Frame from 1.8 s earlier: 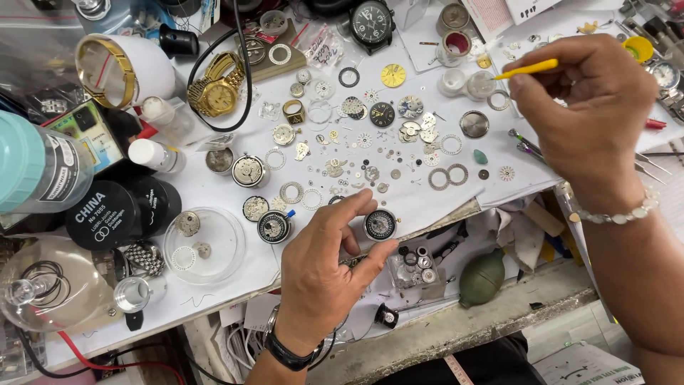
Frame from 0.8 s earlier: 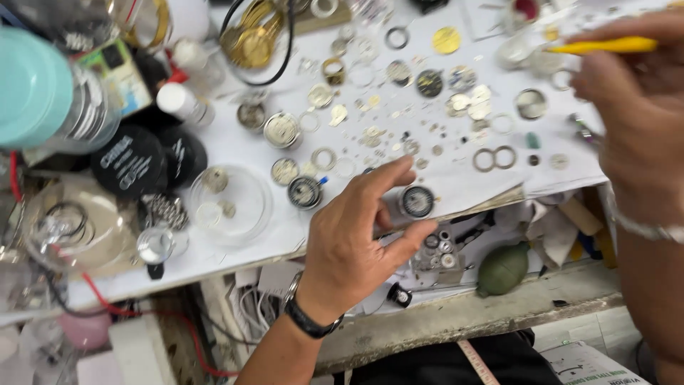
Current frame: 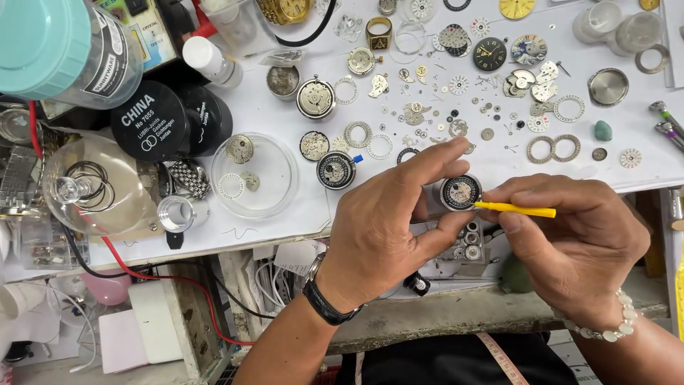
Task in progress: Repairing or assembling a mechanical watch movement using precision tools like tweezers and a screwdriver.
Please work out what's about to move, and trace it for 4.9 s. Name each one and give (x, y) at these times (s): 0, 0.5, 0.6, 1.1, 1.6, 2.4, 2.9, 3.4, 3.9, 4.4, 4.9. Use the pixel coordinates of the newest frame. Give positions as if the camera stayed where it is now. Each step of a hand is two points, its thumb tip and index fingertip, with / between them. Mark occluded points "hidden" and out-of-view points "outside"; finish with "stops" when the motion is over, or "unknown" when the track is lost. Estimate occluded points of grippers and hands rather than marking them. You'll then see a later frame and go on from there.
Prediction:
yellow-handled oiler tool: (516, 210) (511, 209) (510, 209) (510, 209) (510, 209) (509, 209) (509, 210) (510, 210) outside (683, 146) outside
right hand: (504, 210)/(525, 200) (498, 212)/(517, 199) (497, 212)/(515, 197) (497, 213)/(516, 200) (497, 214)/(516, 201) (496, 214)/(516, 201) (498, 213)/(517, 200) (498, 214)/(517, 201) (677, 180)/(676, 162) (683, 156)/outside (492, 201)/(503, 162)

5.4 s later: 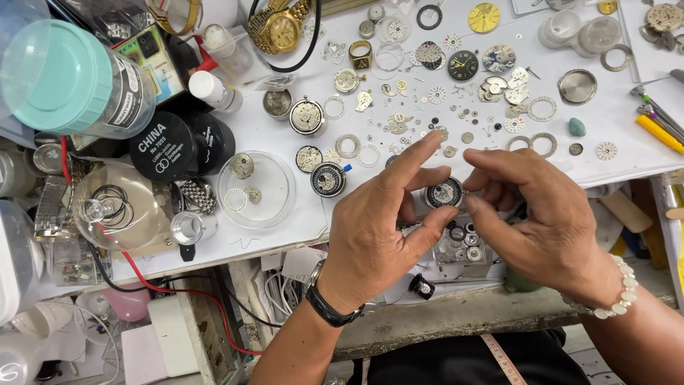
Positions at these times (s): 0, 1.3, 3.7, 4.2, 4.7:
steel tweezers: hidden outside hidden hidden (606, 258)
left hand: (451, 209)/(432, 146) (455, 211)/(428, 143) (455, 211)/(411, 143) (457, 213)/(403, 143) (454, 205)/(410, 143)

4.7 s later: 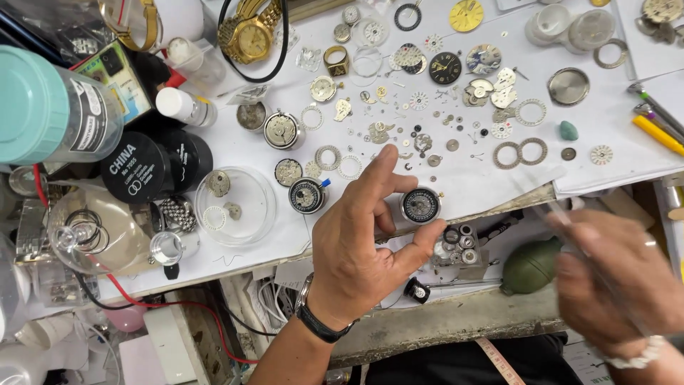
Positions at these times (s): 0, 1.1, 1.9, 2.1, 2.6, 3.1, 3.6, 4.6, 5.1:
steel tweezers: (598, 273) (521, 247) (540, 243) (539, 244) (503, 282) (483, 281) (485, 284) (488, 293) (492, 295)
right hand: (572, 256)/(568, 219) (515, 251)/(502, 241) (520, 235)/(531, 233) (520, 233)/(529, 231) (504, 266)/(512, 257) (493, 268)/(501, 255) (494, 268)/(501, 257) (500, 272)/(504, 262) (502, 272)/(508, 264)

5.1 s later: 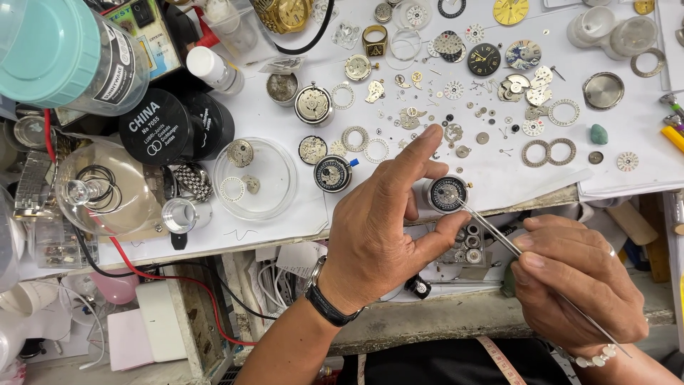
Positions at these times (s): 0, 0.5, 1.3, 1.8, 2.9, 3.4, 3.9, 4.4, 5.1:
steel tweezers: (543, 277) (582, 267) (471, 232) (464, 241) (440, 256) (425, 264) stops
watch movement with black date ring and gold crown: (448, 194) (453, 188) (453, 188) (453, 188) (453, 188) (453, 188) (453, 188) (459, 184) (461, 184)
left hand: (463, 209)/(428, 140) (464, 202)/(422, 143) (463, 216)/(429, 158) (480, 223)/(450, 144) (478, 213)/(451, 143) (474, 202)/(441, 146) (481, 205)/(441, 146) (482, 199)/(459, 135) (481, 200)/(457, 137)
right hand: (522, 266)/(530, 259) (652, 284)/(609, 258) (459, 235)/(464, 228) (463, 245)/(465, 234) (444, 266)/(440, 245) (438, 271)/(429, 254) stops

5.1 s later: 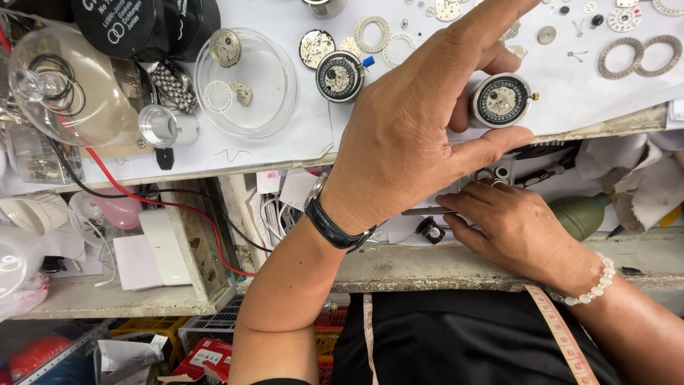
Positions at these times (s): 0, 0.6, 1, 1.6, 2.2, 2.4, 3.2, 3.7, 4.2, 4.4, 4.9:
steel tweezers: (436, 211) (438, 211) (438, 210) (438, 209) (437, 209) (451, 215) (633, 208) outside (677, 180) (637, 181) (628, 183)
watch movement with black date ring and gold crown: (501, 101) (505, 114) (503, 114) (500, 104) (501, 99) stops
left hand: (522, 127)/(512, 14) (521, 130)/(532, 28) (519, 140)/(539, 13) (522, 133)/outside (524, 133)/outside (526, 134)/outside (524, 134)/outside (525, 132)/outside (528, 133)/outside (531, 134)/outside (529, 130)/outside
right hand: (448, 217)/(442, 199) (453, 218)/(443, 199) (450, 219)/(441, 198) (453, 218)/(443, 197) (452, 217)/(442, 200) (466, 220)/(453, 201) (598, 189)/(613, 176) outside (636, 148)/(677, 128) (602, 160)/(640, 149) (593, 163)/(629, 155)

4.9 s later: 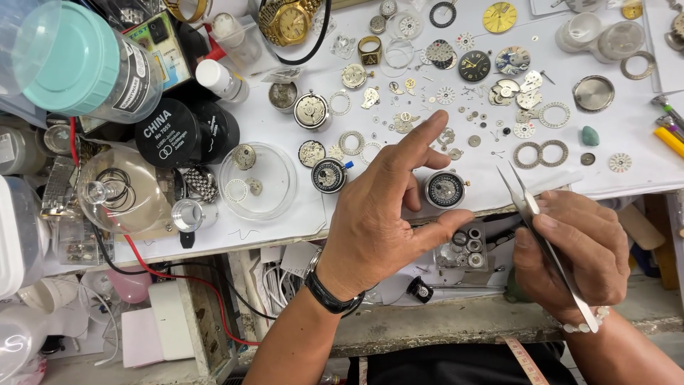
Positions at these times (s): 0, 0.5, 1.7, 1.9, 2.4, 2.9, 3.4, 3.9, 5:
steel tweezers: (550, 248) (548, 245) (523, 194) (517, 194) (524, 191) (525, 194) (520, 197) (522, 198) (523, 206)
left hand: (468, 212)/(434, 129) (466, 210)/(437, 126) (458, 207)/(405, 126) (454, 212)/(411, 128) (464, 221)/(415, 128) (462, 217)/(402, 141) (448, 210)/(392, 126) (447, 214)/(408, 116) (440, 210)/(405, 107)
right hand: (524, 233)/(546, 227) (523, 235)/(540, 225) (477, 191)/(480, 179) (472, 191)/(471, 180) (480, 189)/(477, 183) (483, 186)/(473, 188) (474, 190)/(468, 188) (474, 192)/(475, 182) (475, 202)/(477, 192)

